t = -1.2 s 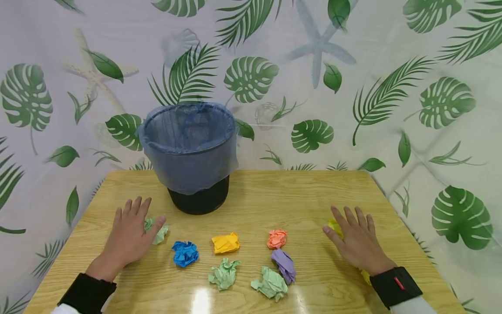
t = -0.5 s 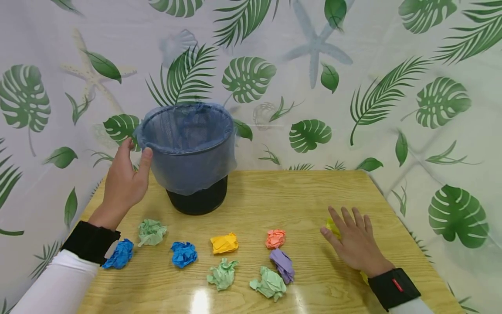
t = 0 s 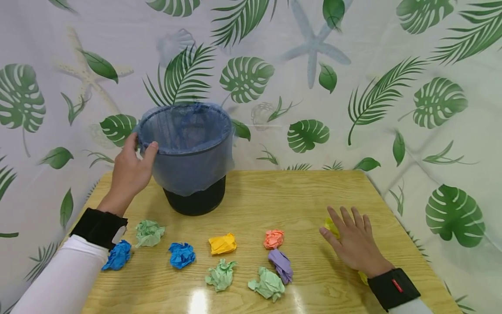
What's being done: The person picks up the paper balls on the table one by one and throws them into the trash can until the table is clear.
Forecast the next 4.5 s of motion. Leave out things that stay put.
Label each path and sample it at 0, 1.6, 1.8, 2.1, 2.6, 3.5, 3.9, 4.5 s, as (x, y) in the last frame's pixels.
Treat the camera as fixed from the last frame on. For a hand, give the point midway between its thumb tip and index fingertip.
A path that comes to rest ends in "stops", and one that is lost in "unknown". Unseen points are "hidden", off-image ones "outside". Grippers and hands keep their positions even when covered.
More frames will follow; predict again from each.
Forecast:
black trash can with blue liner: (189, 159) (226, 160) (231, 161) (237, 161) stops
left hand: (161, 138) (201, 137) (206, 137) (212, 136) (210, 138) (199, 187) (194, 200) (191, 208)

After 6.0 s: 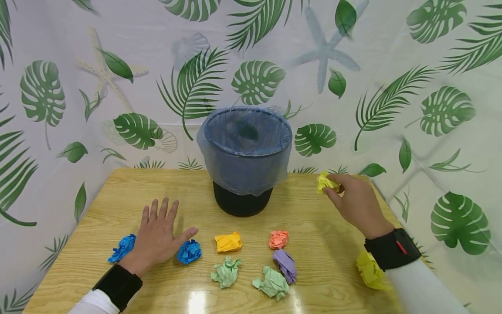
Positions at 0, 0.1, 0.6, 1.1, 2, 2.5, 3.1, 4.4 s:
small yellow paper ball: (327, 182) (323, 176) (308, 137) (283, 127) (236, 194) stops
right hand: (326, 183) (324, 177) (311, 141) (289, 130) (272, 137) (292, 133) (311, 167) (320, 207)

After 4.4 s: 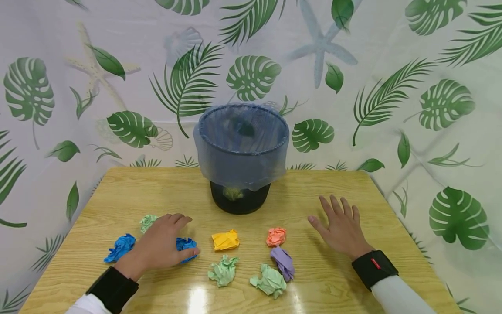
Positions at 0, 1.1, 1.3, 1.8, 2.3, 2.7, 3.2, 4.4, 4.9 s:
blue paper ball: (186, 249) (191, 225) (196, 206) (204, 166) (218, 139) (226, 128) (232, 134) hidden hidden
left hand: (208, 227) (207, 219) (210, 202) (217, 167) (229, 142) (235, 132) (242, 135) (214, 160) (205, 188)

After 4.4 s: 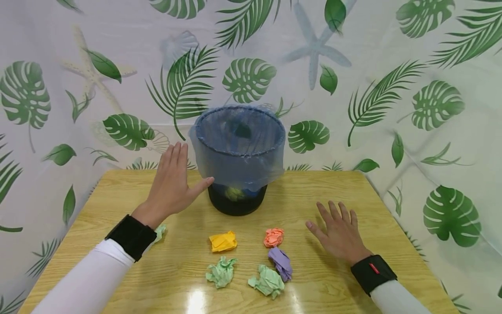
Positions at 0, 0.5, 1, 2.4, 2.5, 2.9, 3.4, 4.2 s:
large yellow paper ball: hidden hidden hidden (358, 262) (358, 262) (358, 263) (358, 264) (349, 246)
left hand: (211, 162) (202, 190) (197, 208) (196, 212) (196, 212) unknown

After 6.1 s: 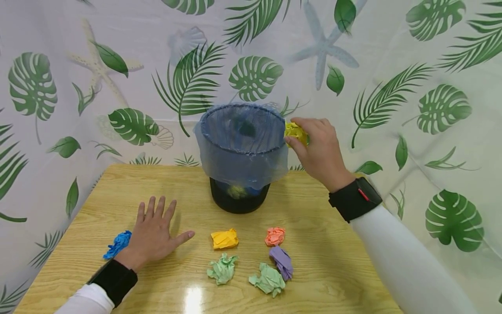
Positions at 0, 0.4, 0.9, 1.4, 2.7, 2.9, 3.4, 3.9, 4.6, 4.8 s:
large yellow paper ball: (295, 133) (278, 119) (265, 128) (255, 188) stops
right hand: (293, 133) (279, 120) (269, 121) (283, 126) (312, 191) (315, 198) (320, 209) stops

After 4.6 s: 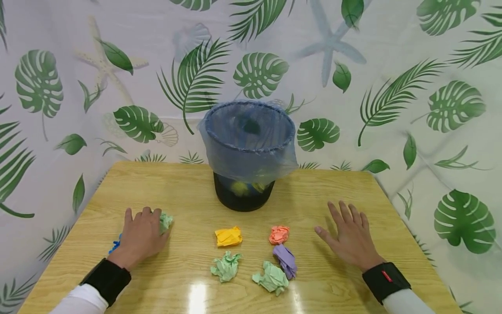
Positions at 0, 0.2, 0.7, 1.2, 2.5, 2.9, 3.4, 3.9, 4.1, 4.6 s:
light green paper ball: (164, 222) (164, 221) (169, 214) (181, 196) (212, 128) (226, 121) (238, 127) (241, 187) stops
left hand: (179, 216) (178, 218) (183, 211) (196, 197) (225, 134) (238, 125) (249, 131) (243, 132) (234, 136) (217, 155)

